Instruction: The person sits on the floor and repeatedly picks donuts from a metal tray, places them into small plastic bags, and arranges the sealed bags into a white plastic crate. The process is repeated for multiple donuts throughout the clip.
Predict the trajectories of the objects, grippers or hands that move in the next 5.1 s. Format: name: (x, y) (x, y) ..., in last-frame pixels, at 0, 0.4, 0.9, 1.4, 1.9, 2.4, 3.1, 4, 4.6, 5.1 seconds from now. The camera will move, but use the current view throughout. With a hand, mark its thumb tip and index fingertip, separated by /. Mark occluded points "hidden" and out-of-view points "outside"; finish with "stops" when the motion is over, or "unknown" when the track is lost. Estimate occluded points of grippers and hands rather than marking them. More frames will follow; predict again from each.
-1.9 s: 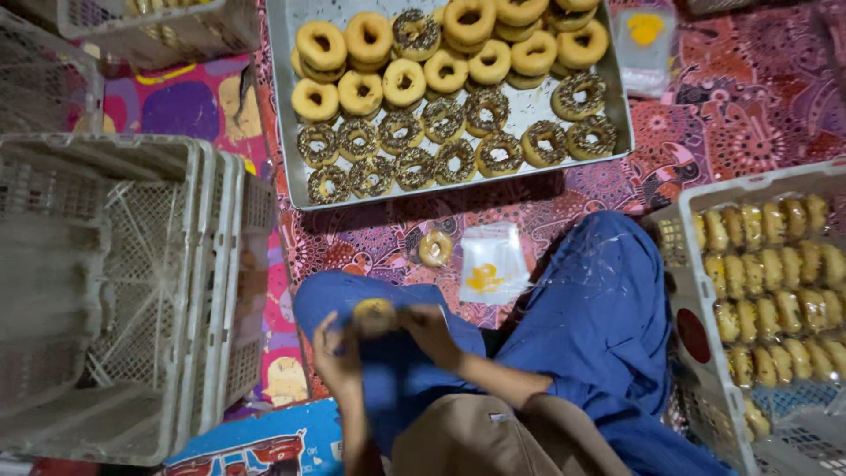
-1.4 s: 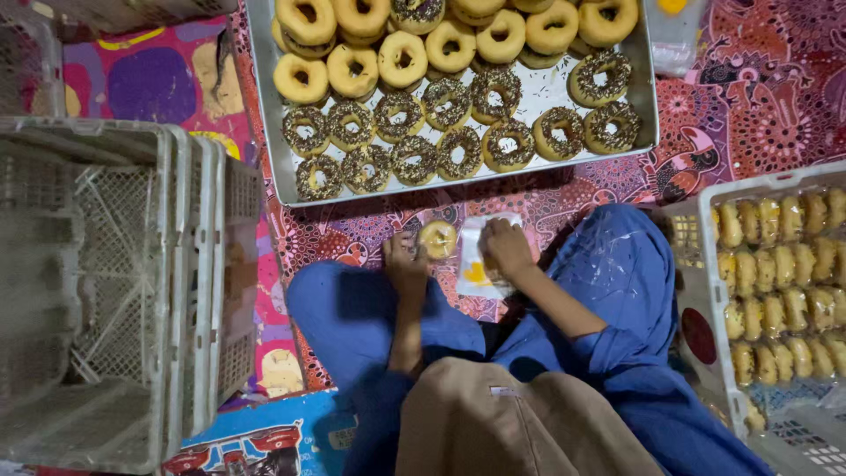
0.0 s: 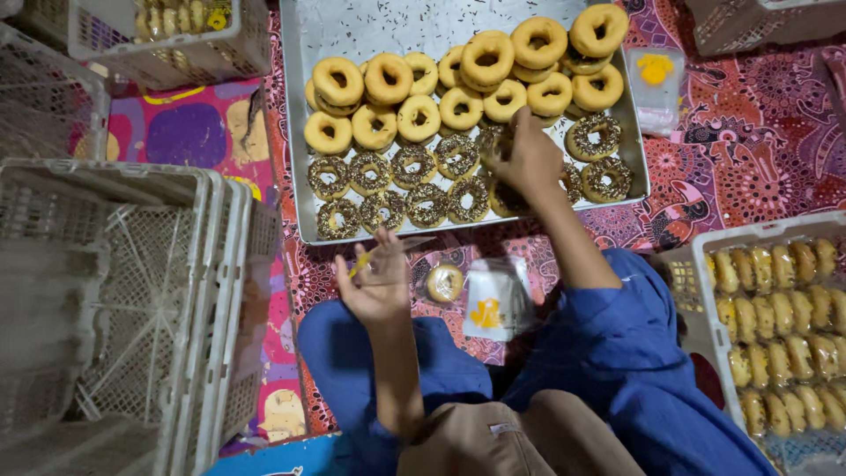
bagged donut: hidden hidden hidden hidden hidden hidden (443, 282) (396, 420) outside (784, 462)
bagged donut: (446, 282) (446, 282) (446, 282) (446, 282) (446, 282) (446, 282) (443, 278) (396, 406) outside (810, 464)
chocolate sprinkle donut: (496, 143) (488, 285) (451, 260) (519, 385) (515, 352) (427, 379) (444, 272) (389, 379) outside (814, 455)
small clear bag with yellow logo: (374, 258) (422, 255) (440, 264) (524, 383) (517, 359) (428, 374) (444, 275) (390, 380) outside (818, 457)
left hand: (336, 259)/(358, 244) (395, 245)/(403, 216) (447, 277)/(436, 230) (517, 353)/(507, 343) (499, 383)/(495, 378) (392, 332)/(391, 331) (427, 288)/(415, 283) (391, 404)/(363, 366) (544, 391)/(552, 339) (543, 357)/(549, 324)
right hand: (482, 162)/(515, 119) (491, 303)/(551, 227) (473, 322)/(513, 261) (541, 357)/(558, 288) (527, 392)/(512, 386) (467, 380)/(449, 343) (446, 289)/(462, 292) (392, 417)/(376, 396) (826, 467)/outside (777, 470)/(826, 459)

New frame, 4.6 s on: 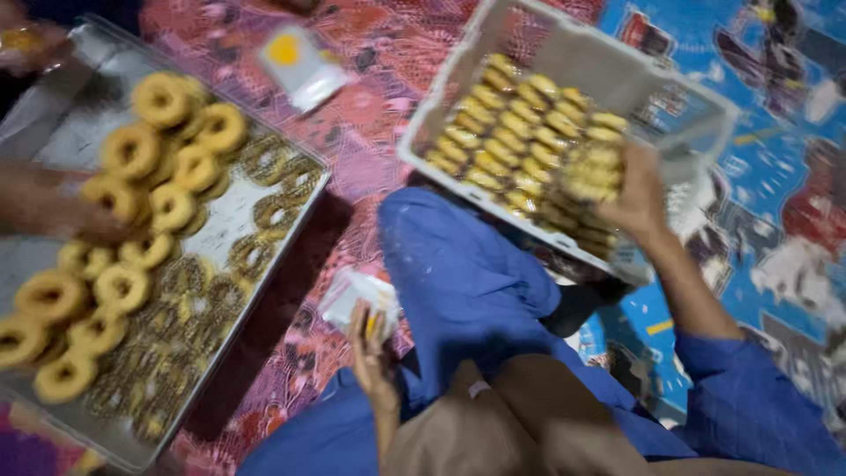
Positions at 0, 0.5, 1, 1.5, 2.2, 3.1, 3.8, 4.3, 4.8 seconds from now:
bagged donut: (590, 189) (611, 203) hidden hidden hidden hidden hidden hidden hidden
bagged donut: (595, 173) (618, 190) hidden hidden hidden hidden hidden hidden hidden
chocolate sprinkle donut: (600, 157) (621, 180) (597, 123) hidden hidden hidden hidden hidden hidden
chocolate sprinkle donut: (182, 280) (182, 280) (182, 280) (182, 280) (182, 280) (187, 285) (227, 385) (343, 416) (296, 395)
small clear bag with yellow logo: (600, 157) (621, 180) (597, 123) hidden hidden hidden hidden hidden hidden
small clear bag with yellow logo: (360, 307) (360, 307) (360, 307) (361, 312) (308, 304) (209, 409) (207, 393) (336, 414) (296, 399)
left hand: (366, 358)/(359, 309) (349, 335)/(355, 299) (346, 353)/(331, 346) (376, 330)/(344, 334) (359, 326)/(344, 303) (160, 454)/(173, 409) (169, 423)/(166, 360) (262, 439)/(279, 409) (294, 443)/(286, 445)
right hand: (586, 200)/(609, 149) (614, 211)/(625, 176) (562, 164)/(579, 132) (346, 300)/(339, 295) (350, 330)/(315, 315) (197, 305)/(157, 252) (247, 404)/(188, 350) (303, 407)/(251, 395) (295, 441)/(274, 447)

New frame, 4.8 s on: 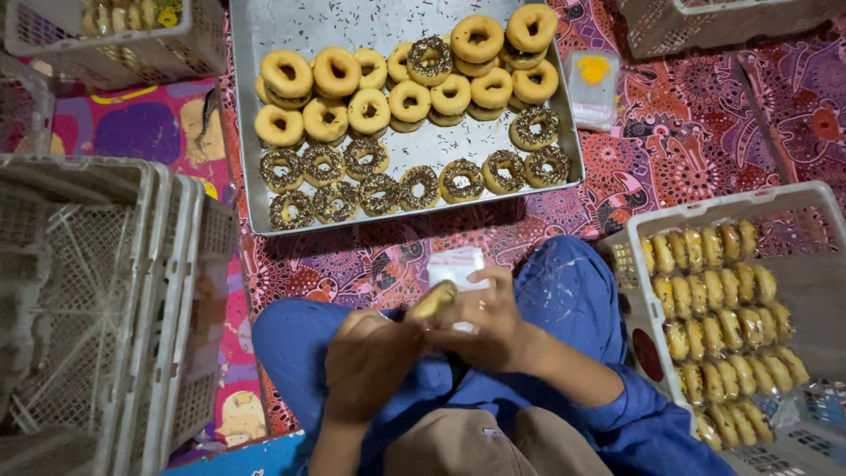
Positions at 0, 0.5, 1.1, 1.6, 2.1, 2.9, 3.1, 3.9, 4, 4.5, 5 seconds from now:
chocolate sprinkle donut: (432, 303) (397, 353) (363, 301) (401, 259) stops
chocolate sprinkle donut: (366, 159) (366, 159) (366, 159) (366, 159) (366, 159) (366, 159) (367, 146) (392, 256) (371, 244) (466, 337) (461, 284)
small clear bag with yellow logo: (432, 305) (398, 349) (363, 302) (401, 259) stops
small clear bag with yellow logo: (457, 275) (457, 275) (457, 275) (454, 277) (462, 284) (329, 258) (284, 255) (357, 247) (347, 243) (466, 341) (466, 299)
left hand: (420, 336)/(419, 332) (367, 313)/(367, 313) (344, 315)/(338, 320) (406, 269)/(398, 259) (455, 290)/(436, 288) (296, 264)/(315, 249) (264, 265)/(279, 247) (335, 249)/(340, 222) (351, 248)/(336, 215) (388, 286)/(400, 241) (453, 305)/(453, 304)
right hand: (431, 337)/(425, 326) (433, 353)/(408, 313) (459, 287)/(456, 289) (461, 287)/(456, 268) (460, 278)/(461, 278) (369, 255)/(362, 241) (355, 160)/(376, 101) (378, 278)/(424, 202) (383, 270)/(408, 193) (458, 311)/(435, 265) (472, 328)/(466, 313)

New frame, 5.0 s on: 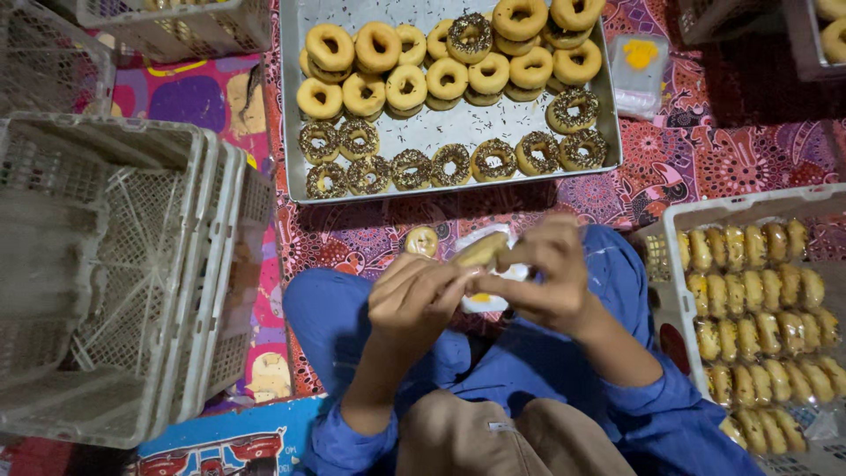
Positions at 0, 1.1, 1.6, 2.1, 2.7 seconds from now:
chocolate sprinkle donut: (480, 253) (406, 282) (424, 233) (435, 223) hidden
small clear bag with yellow logo: (480, 257) (406, 283) (423, 234) (433, 224) hidden
small clear bag with yellow logo: (475, 255) (475, 255) (484, 258) (517, 213) (415, 203)
left hand: (470, 270)/(469, 267) (378, 284)/(375, 288) (452, 249)/(433, 225) (471, 257)/(467, 221) (374, 215)/(383, 196)
right hand: (488, 296)/(483, 281) (475, 269)/(480, 270) (483, 272)/(486, 271) (493, 273)/(498, 236) (565, 119)/(603, 62)

